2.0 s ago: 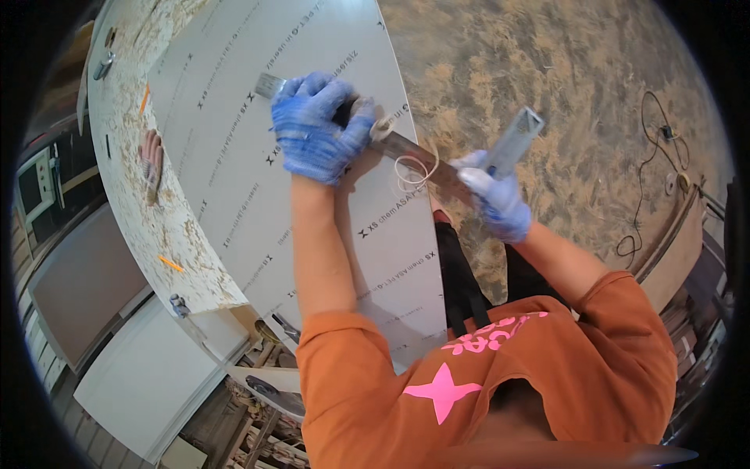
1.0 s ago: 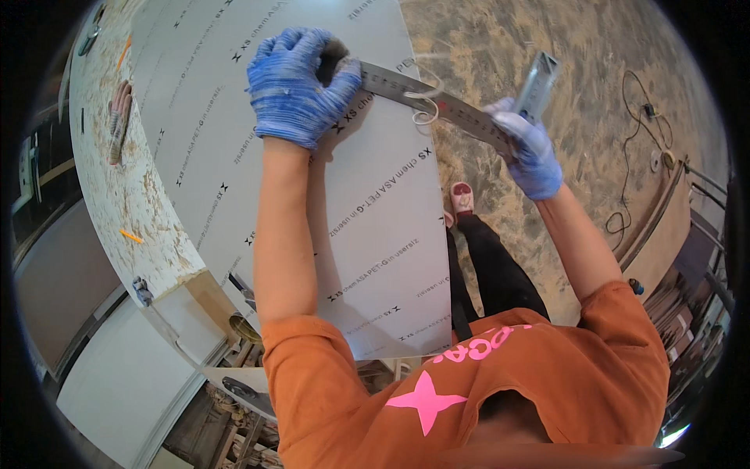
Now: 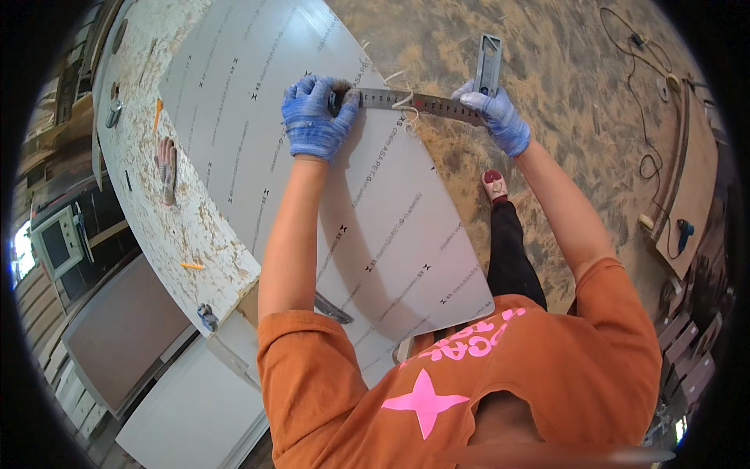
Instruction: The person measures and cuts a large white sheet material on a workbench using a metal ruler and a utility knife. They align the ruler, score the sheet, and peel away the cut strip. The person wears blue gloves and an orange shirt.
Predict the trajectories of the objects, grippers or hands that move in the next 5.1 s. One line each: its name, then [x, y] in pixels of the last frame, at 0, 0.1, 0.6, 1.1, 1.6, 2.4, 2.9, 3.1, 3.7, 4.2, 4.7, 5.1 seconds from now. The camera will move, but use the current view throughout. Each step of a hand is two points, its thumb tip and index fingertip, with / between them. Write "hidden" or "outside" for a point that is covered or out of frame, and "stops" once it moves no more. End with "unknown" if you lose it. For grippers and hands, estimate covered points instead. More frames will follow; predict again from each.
metal try square ruler: [424, 103] [422, 114] [412, 116] [410, 143] [424, 176] [451, 190] [433, 207] [446, 215] [465, 240] [462, 250] [463, 266] [470, 278]
left hand: [351, 96]/[344, 94] [351, 95]/[345, 92] [355, 104]/[352, 100] [363, 118]/[358, 112] [378, 152]/[374, 145] [397, 174]/[392, 173] [396, 175]/[388, 175] [412, 198]/[407, 197] [425, 225]/[423, 222] [424, 225]/[421, 223] [436, 244]/[434, 240] [448, 262]/[445, 258]
right hand: [460, 95]/[453, 94] [451, 113]/[445, 111] [449, 73]/[444, 74] [449, 111]/[451, 118] [466, 143]/[465, 148] [491, 154]/[491, 158] [470, 183]/[470, 185] [487, 185]/[487, 187] [510, 218]/[511, 219] [504, 229]/[502, 232] [504, 250]/[503, 255] [510, 264]/[509, 268]

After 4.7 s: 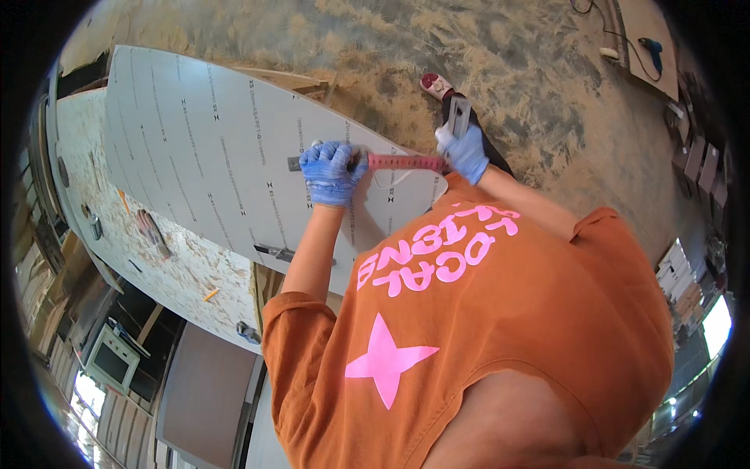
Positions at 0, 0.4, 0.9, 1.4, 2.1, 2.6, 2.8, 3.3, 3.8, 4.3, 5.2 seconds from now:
metal try square ruler: [401, 162] [416, 170] [434, 168] [434, 173] [436, 176] [431, 173] [436, 177] [427, 176] [427, 182] [413, 190] [408, 215]
left hand: [361, 155]/[354, 153] [384, 165]/[376, 163] [387, 160]/[385, 154] [377, 159]/[376, 148] [393, 159]/[399, 138] [401, 155]/[404, 135] [411, 159]/[415, 138] [411, 156]/[416, 139] [410, 156]/[413, 143] [402, 145]/[379, 117] [393, 158]/[389, 130]
right hand: [437, 128]/[441, 133] [452, 137]/[456, 142] [476, 144]/[478, 146] [475, 162]/[474, 163] [474, 174]/[474, 177] [461, 175]/[461, 178] [469, 183]/[472, 185] [453, 190]/[457, 192] [457, 201]/[459, 203] [446, 216]/[449, 214] [419, 222]/[425, 221]

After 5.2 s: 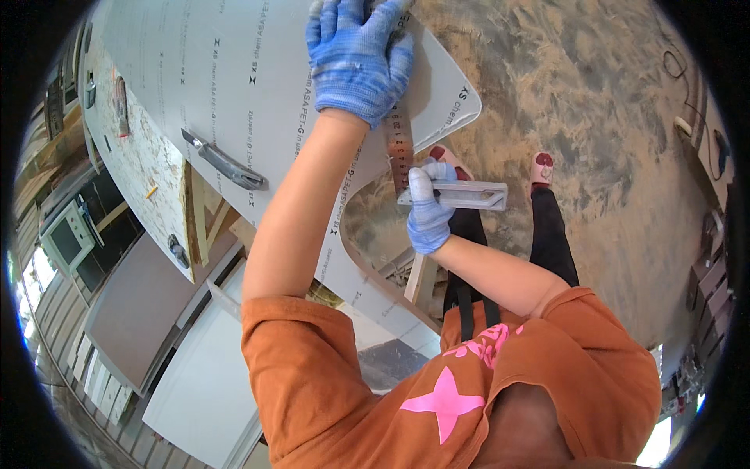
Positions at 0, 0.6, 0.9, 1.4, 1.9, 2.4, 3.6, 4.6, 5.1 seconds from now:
metal try square ruler: [400, 147] [378, 154] [381, 170] [358, 184] [351, 197] [365, 214] [363, 213] [350, 212] [343, 212]
left hand: [407, 35]/outside [387, 63]/[391, 12] [373, 91]/[365, 42] [345, 115]/[348, 74] [327, 140]/[337, 108] [342, 207]/[343, 189] [322, 216]/[319, 198] [322, 213]/[314, 197] [321, 209]/[316, 199]
right hand: [414, 174]/[424, 178] [390, 175]/[400, 176] [396, 208]/[404, 206] [378, 222]/[390, 220] [371, 228]/[381, 225] [403, 225]/[411, 218] [411, 210]/[417, 205] [391, 211]/[401, 210] [376, 216]/[387, 217]

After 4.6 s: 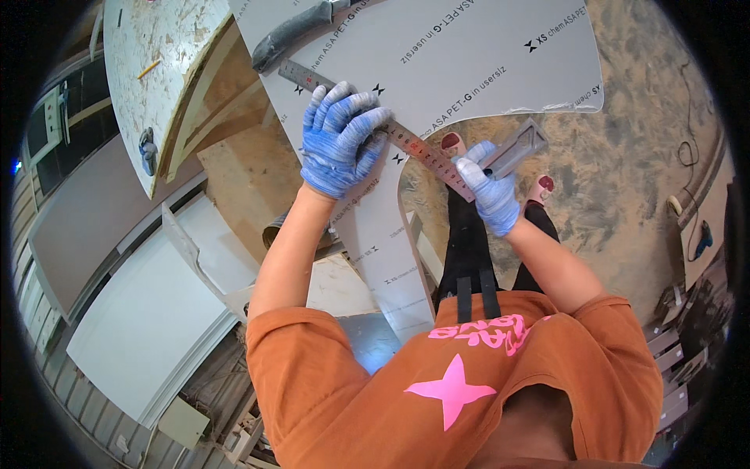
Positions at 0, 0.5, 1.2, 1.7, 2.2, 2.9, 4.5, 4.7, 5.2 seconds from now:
metal try square ruler: [414, 145] [402, 145] [388, 174] [392, 197] [409, 222] [409, 239] [407, 272] [405, 271] [375, 255]
gray utility knife: [298, 27] [306, 24] [347, 71] stops
left hand: [377, 136]/[384, 112] [376, 132]/[383, 116] [374, 156]/[376, 145] [376, 190]/[378, 174] [383, 222]/[385, 206] [388, 231]/[389, 219] [402, 277]/[401, 265] [400, 277]/[397, 263] [570, 367]/[584, 336]
right hand: [458, 162]/[467, 165] [434, 163]/[445, 168] [402, 176]/[411, 181] [413, 201]/[422, 202] [433, 219]/[439, 220] [428, 235]/[436, 236] [416, 269]/[420, 263] [413, 267]/[415, 259] [403, 255]/[407, 247]

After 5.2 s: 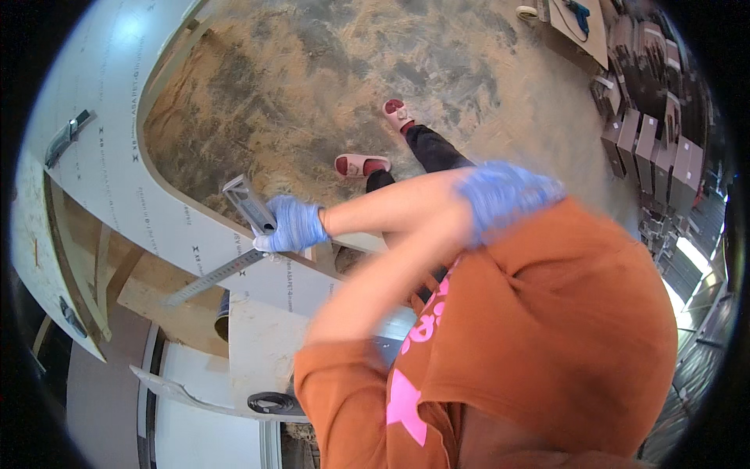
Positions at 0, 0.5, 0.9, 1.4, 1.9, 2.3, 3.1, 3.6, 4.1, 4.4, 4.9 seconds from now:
metal try square ruler: [238, 263] [251, 261] [268, 244] [285, 248] [311, 251] [327, 260] [347, 280] [373, 286] [393, 287] [386, 290] [366, 234]
left hand: [495, 155]/[477, 115] [253, 282]/[233, 263] [236, 247]/[225, 246] [263, 258]/[253, 254] [285, 269]/[273, 264] [310, 277]/[298, 270] [333, 289]/[326, 285] [362, 300]/[355, 295] [373, 305]/[365, 300] [369, 301]/[364, 301] [377, 303]/[359, 309]
right hand: [259, 242]/[264, 233] [258, 248]/[269, 237] [291, 223]/[300, 217] [299, 228]/[305, 223] [336, 223]/[343, 219] [346, 239]/[353, 235] [365, 267]/[370, 264] [396, 265]/[397, 259] [414, 262]/[418, 259] [403, 274]/[408, 271] [395, 215]/[400, 207]

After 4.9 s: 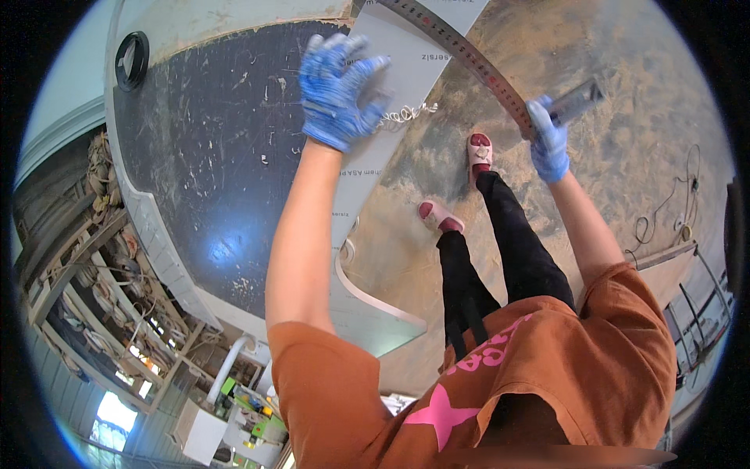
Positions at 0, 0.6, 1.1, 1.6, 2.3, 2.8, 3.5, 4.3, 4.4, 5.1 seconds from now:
metal try square ruler: [486, 73] [424, 103] [419, 99] [394, 103] [382, 137] [360, 162] [363, 196] [341, 213] [349, 223] [327, 233]
left hand: [392, 90]/[386, 57] [372, 72]/[366, 55] [390, 63]/[392, 45] [385, 71]/[386, 63] [369, 108]/[374, 100] [352, 129]/[355, 121] [339, 171]/[340, 161] [328, 193]/[328, 186] [326, 202]/[324, 194] [323, 214]/[317, 209]
right hand: [529, 104]/[531, 111] [462, 117]/[463, 124] [450, 127]/[452, 136] [419, 120]/[423, 130] [407, 155]/[407, 165] [374, 168]/[373, 179] [391, 212]/[393, 223] [358, 222]/[365, 233] [376, 237]/[382, 247] [334, 238]/[340, 244]

